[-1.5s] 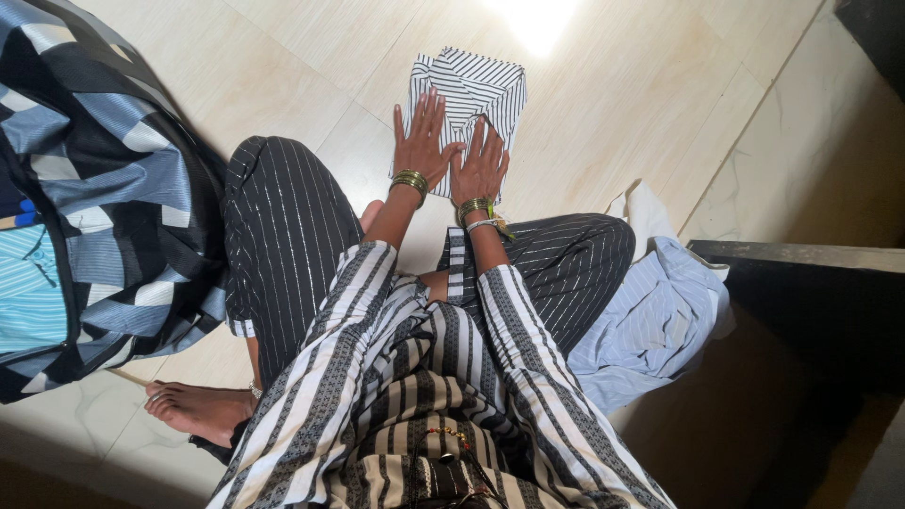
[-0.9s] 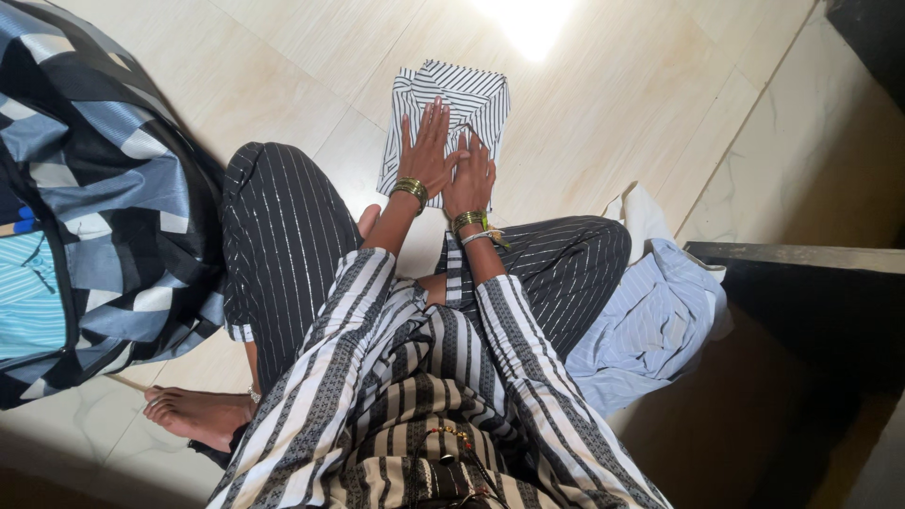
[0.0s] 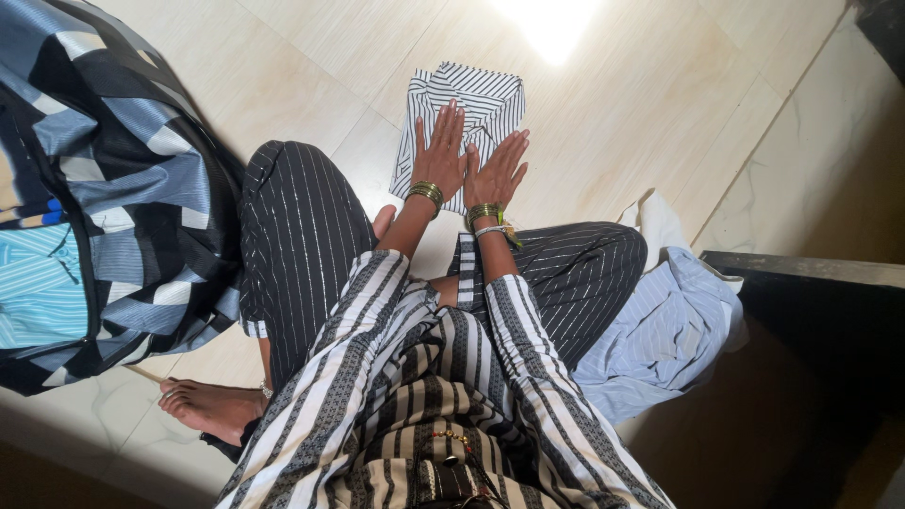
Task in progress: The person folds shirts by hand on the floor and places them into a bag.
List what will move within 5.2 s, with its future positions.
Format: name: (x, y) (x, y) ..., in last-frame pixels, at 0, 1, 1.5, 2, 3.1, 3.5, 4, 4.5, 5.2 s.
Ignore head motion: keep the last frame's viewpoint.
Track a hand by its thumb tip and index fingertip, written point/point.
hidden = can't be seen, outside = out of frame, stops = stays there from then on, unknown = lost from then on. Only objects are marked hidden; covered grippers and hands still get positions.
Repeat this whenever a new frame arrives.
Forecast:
white shirt with black stripes: (460, 134) (460, 134) (460, 134) (460, 134) (460, 134) (460, 134) (456, 142) (409, 157) outside
left hand: (469, 150)/(460, 110) (466, 148)/(461, 111) (466, 162)/(459, 123) (462, 160)/(457, 121) (475, 143)/(452, 113) (461, 137)/(440, 103) (450, 139)/(396, 129) (417, 148)/(412, 145) (39, 362)/(9, 361)
right hand: (471, 145)/(517, 131) (466, 147)/(500, 124) (467, 147)/(504, 124) (459, 161)/(493, 135) (471, 151)/(503, 123) (468, 150)/(503, 124) (479, 159)/(535, 145) (447, 149)/(466, 129) outside

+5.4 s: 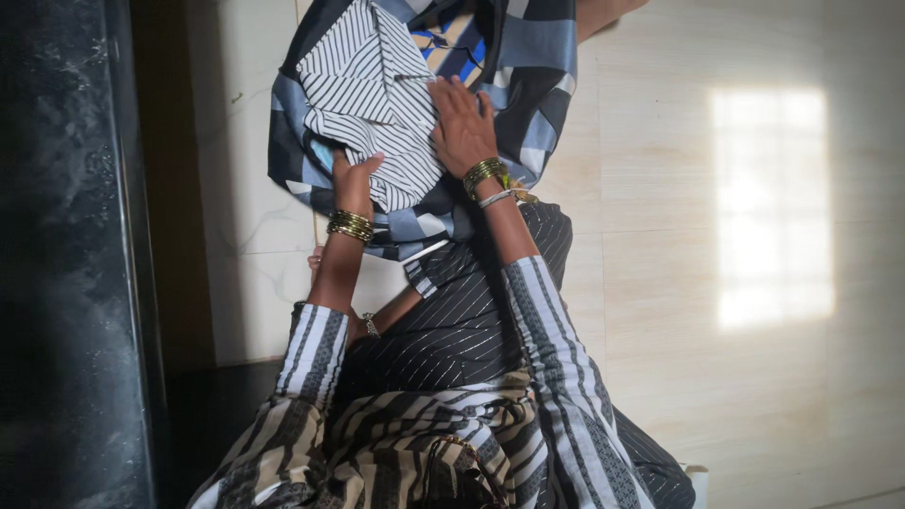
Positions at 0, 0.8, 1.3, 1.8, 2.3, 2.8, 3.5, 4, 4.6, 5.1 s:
white shirt with black stripes: (371, 102) (378, 81) (377, 109) (401, 105) (424, 104) (397, 102) (407, 91) (414, 84) stops
light blue pinstriped shirt: outside outside outside outside outside outside outside outside (684, 434) (682, 429)
blue and black checkered bag: (421, 110) (424, 113) (413, 122) (424, 115) (441, 109) (395, 104) (469, 113) stops
left hand: (378, 156)/(350, 136) (395, 142)/(398, 110) (439, 185)/(419, 183) (341, 115)/(325, 65) (383, 111)/(383, 94) (367, 108)/(336, 99) (638, 355)/(636, 350) (635, 334)/(628, 336) (593, 332)/(583, 300) (635, 324)/(638, 324)
right hand: (437, 122)/(437, 77) (457, 158)/(488, 129) (443, 208)/(449, 199) (458, 219)/(458, 205) (474, 221)/(474, 203) (625, 326)/(632, 309) outside (799, 508)/outside (671, 471)/(690, 464) outside

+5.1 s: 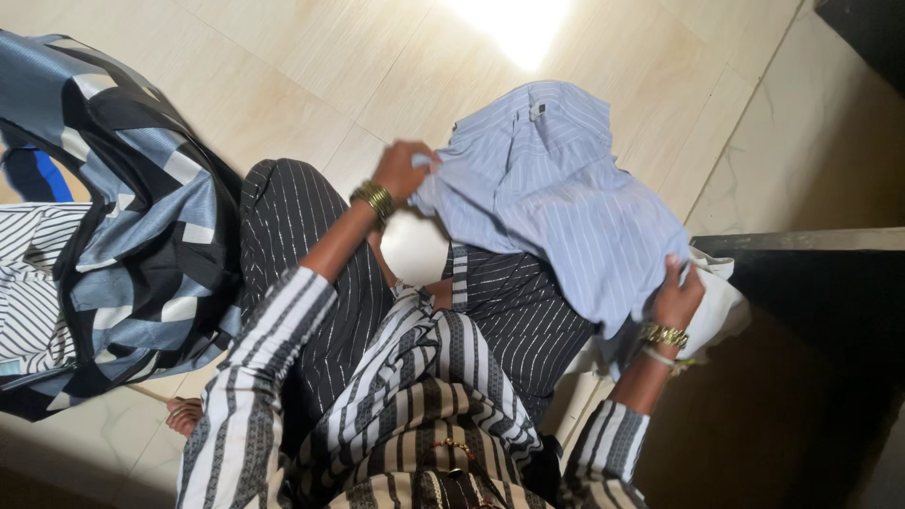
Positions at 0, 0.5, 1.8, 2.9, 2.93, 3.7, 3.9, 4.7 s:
light blue pinstriped shirt: (552, 198) (471, 93) (451, 119) (428, 121) (428, 121) (434, 122) stops
left hand: (436, 167)/(440, 162) (432, 25)/outside (436, 224)/(437, 218) (433, 198)/(434, 191) (433, 200)/(434, 193) (463, 183)/(455, 185) (461, 183)/(455, 184) (460, 176)/(453, 179)
right hand: (673, 256)/(676, 256) (604, 108)/(607, 105) (592, 150)/(579, 158) (493, 187)/(492, 180) (491, 187)/(491, 179) (471, 185)/(477, 190) (470, 182)/(482, 185) (477, 185)/(473, 181)

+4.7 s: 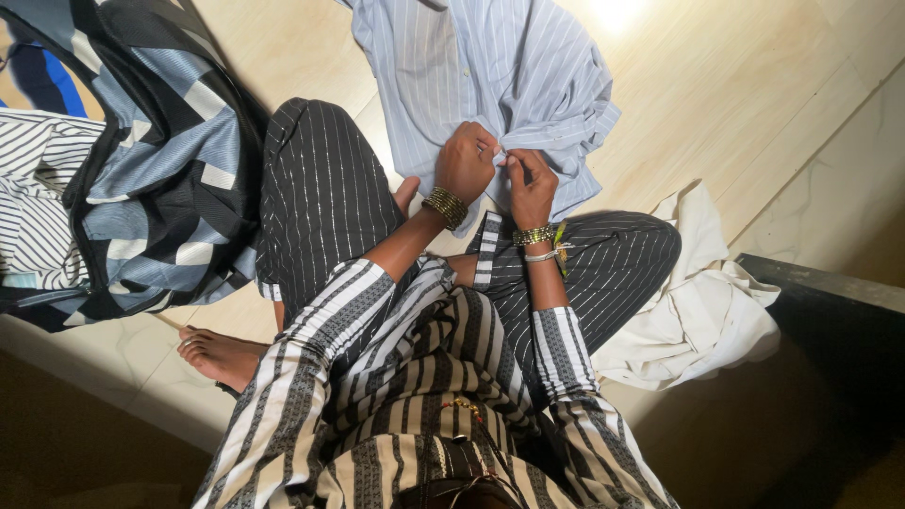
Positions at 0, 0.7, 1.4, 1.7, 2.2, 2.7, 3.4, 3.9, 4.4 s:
left hand: (495, 146)/(488, 147) (504, 160)/(496, 151) (489, 148)/(488, 147) (489, 178)/(487, 178) (473, 126)/(472, 122) (456, 139)/(459, 126) (494, 148)/(489, 146) (495, 146)/(491, 143) (491, 140)/(489, 142)
right hand: (512, 158)/(508, 153) (506, 158)/(512, 160) (495, 163)/(502, 160) (539, 145)/(541, 149) (552, 141)/(544, 158) (513, 154)/(514, 144) (500, 153)/(507, 157) stops

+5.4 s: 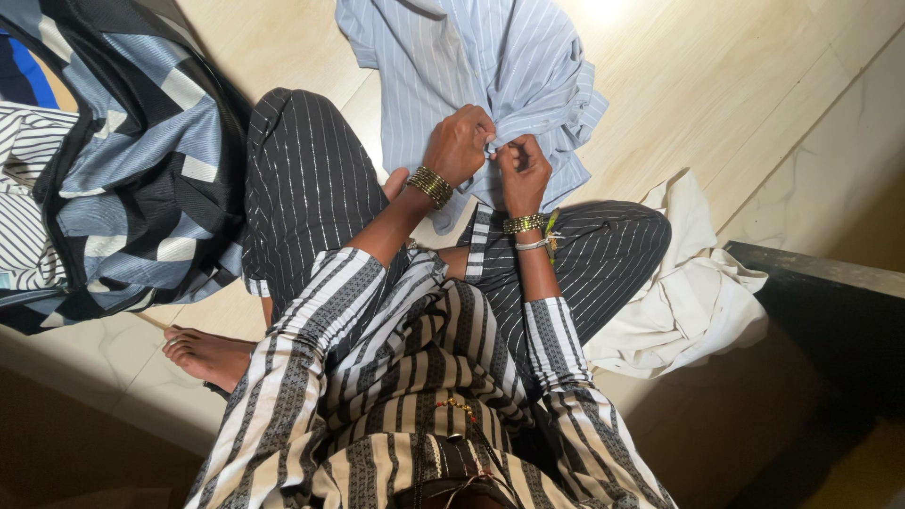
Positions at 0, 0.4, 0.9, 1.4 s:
right hand: (503, 146)/(505, 145) (500, 147)/(508, 148) (497, 144)/(515, 139) (504, 147)/(524, 135)

